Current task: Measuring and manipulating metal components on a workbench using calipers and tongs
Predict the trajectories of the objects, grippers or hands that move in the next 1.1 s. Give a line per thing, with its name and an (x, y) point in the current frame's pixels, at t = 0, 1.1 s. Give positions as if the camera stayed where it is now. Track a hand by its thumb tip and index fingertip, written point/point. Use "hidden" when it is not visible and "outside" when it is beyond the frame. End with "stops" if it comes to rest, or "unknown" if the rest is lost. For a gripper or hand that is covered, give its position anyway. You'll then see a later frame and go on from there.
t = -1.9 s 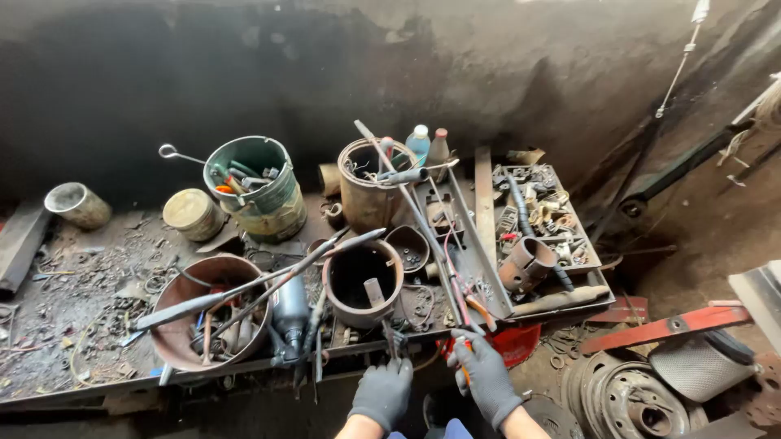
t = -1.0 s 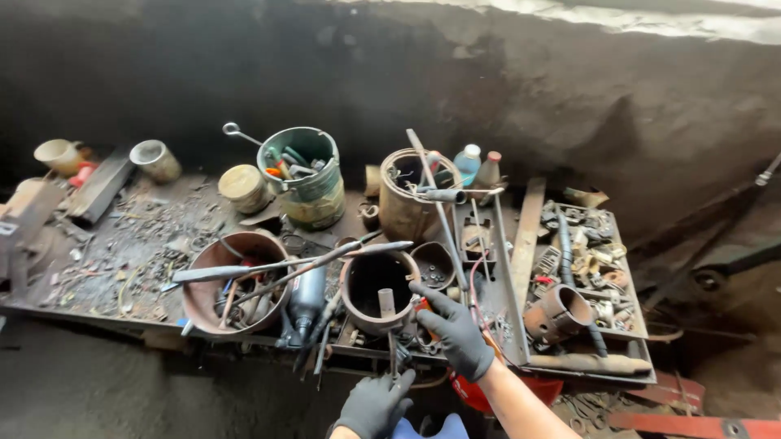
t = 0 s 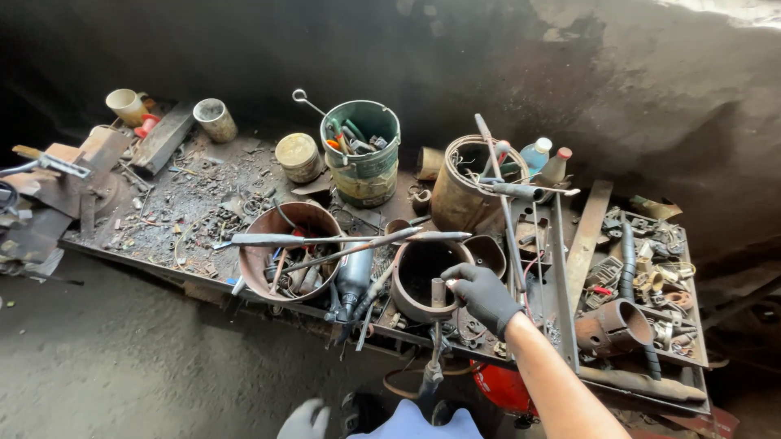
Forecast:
orange lighter: (451, 284) (464, 356)
blue-gray electric die grinder: (354, 276) (335, 328)
left hand: (328, 399)/(323, 391) (317, 354)/(307, 352)
right hand: (451, 286)/(442, 281) (440, 348)/(444, 332)

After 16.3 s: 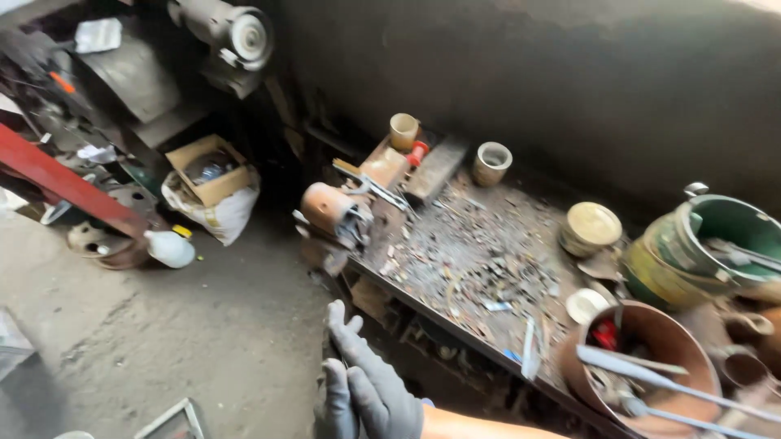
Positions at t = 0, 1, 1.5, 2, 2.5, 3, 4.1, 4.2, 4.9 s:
thin metal file: hidden (499, 287) (524, 327) (531, 299) (505, 273) (344, 178) (337, 219) stops
rusty cylindrical motor housing: (333, 213) (334, 170) (342, 166) (336, 163) (322, 154) (299, 149) (319, 183) (319, 185) (323, 191)
left hand: (317, 347)/(332, 306) (364, 208)/(363, 192) (366, 206)/(363, 195) (364, 206)/(361, 197) (351, 191)/(359, 185) (345, 191)/(349, 187) (351, 187)/(341, 199) stops
right hand: (336, 358)/(340, 312) (383, 247)/(387, 238) (530, 360)/(530, 373) (549, 335)/(551, 344) (523, 307)/(531, 309) (379, 225)/(385, 227) (352, 284)/(356, 248) (351, 284)/(354, 247) (345, 277)/(355, 246)

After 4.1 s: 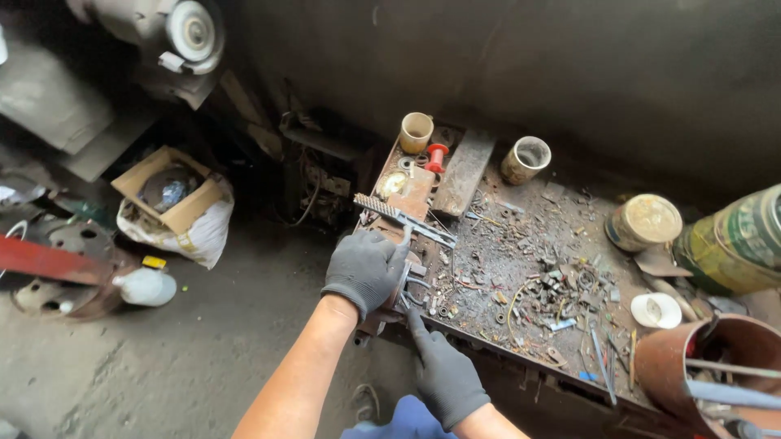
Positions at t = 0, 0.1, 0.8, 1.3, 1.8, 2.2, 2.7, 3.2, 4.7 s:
right hand: (422, 357)/(412, 308) (419, 356)/(410, 307) (411, 350)/(411, 306) (419, 356)/(412, 312) (416, 351)/(411, 307) (413, 347)/(410, 303) (424, 355)/(416, 310) (419, 348)/(412, 304) (436, 336)/(419, 307)

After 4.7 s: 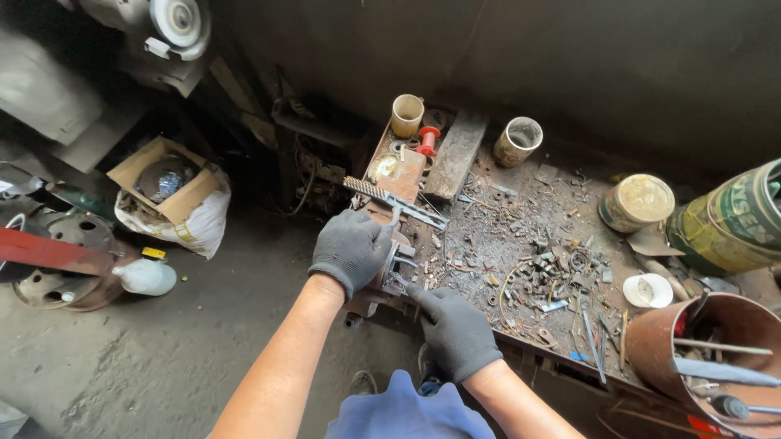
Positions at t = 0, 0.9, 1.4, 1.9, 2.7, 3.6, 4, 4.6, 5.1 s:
right hand: (424, 315)/(408, 287) (430, 298)/(411, 284) (434, 285)/(425, 284) (433, 286)/(413, 277) (426, 292)/(407, 277) (422, 320)/(404, 283) (424, 316)/(401, 280) (410, 315)/(399, 283) (399, 317)/(395, 295)

